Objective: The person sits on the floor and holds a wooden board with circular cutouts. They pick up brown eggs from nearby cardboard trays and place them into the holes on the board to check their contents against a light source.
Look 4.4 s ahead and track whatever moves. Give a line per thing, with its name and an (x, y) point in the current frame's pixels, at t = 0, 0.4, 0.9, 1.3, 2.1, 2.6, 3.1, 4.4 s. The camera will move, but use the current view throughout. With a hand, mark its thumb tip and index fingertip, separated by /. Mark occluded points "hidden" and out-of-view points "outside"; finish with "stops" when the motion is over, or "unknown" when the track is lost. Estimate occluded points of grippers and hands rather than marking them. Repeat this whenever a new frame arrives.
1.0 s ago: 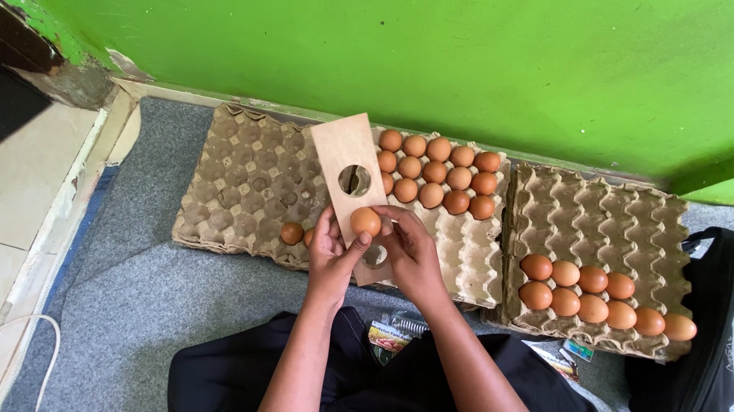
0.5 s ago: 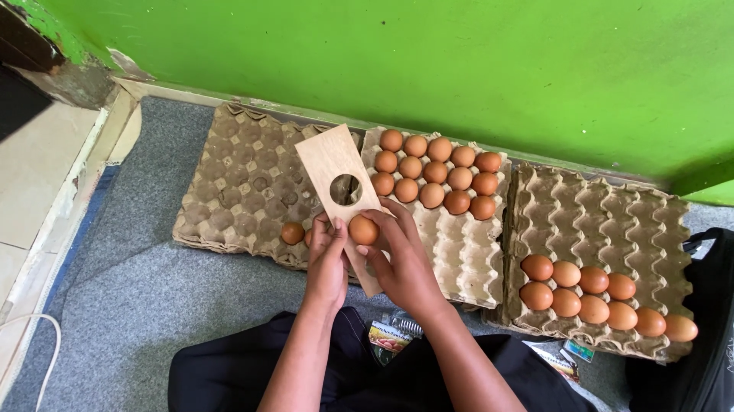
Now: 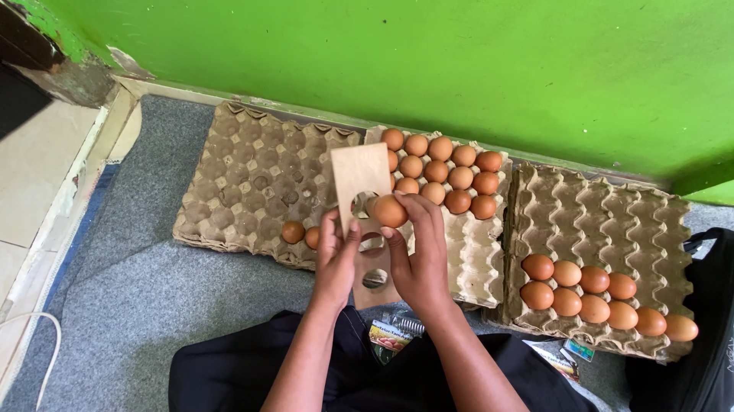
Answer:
wooden board with three holes: (368, 225) (378, 238) (375, 239) (374, 241) stops
brown egg: (388, 211) (382, 213) (374, 221) (374, 221) (376, 223) stops
right hand: (388, 224)/(398, 193) (378, 229)/(387, 202) (370, 236)/(380, 209) (365, 237)/(388, 198) (376, 228)/(384, 207) (369, 235)/(387, 207) (368, 234)/(391, 198) (369, 231)/(416, 182)

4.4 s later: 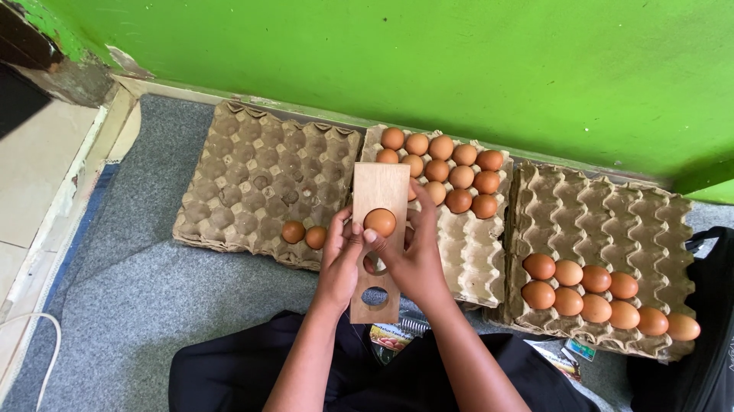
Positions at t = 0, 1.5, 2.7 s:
wooden board with three holes: (377, 243) (355, 231) (336, 214)
brown egg: (380, 223) (386, 214) (377, 205)
brown egg: (315, 237) hidden (352, 231)
left hand: (354, 224)/(358, 206) (327, 213)/(332, 198) (301, 209)/(319, 195)
right hand: (369, 230)/(416, 180) (380, 226)/(397, 199) (335, 295)/(358, 206)

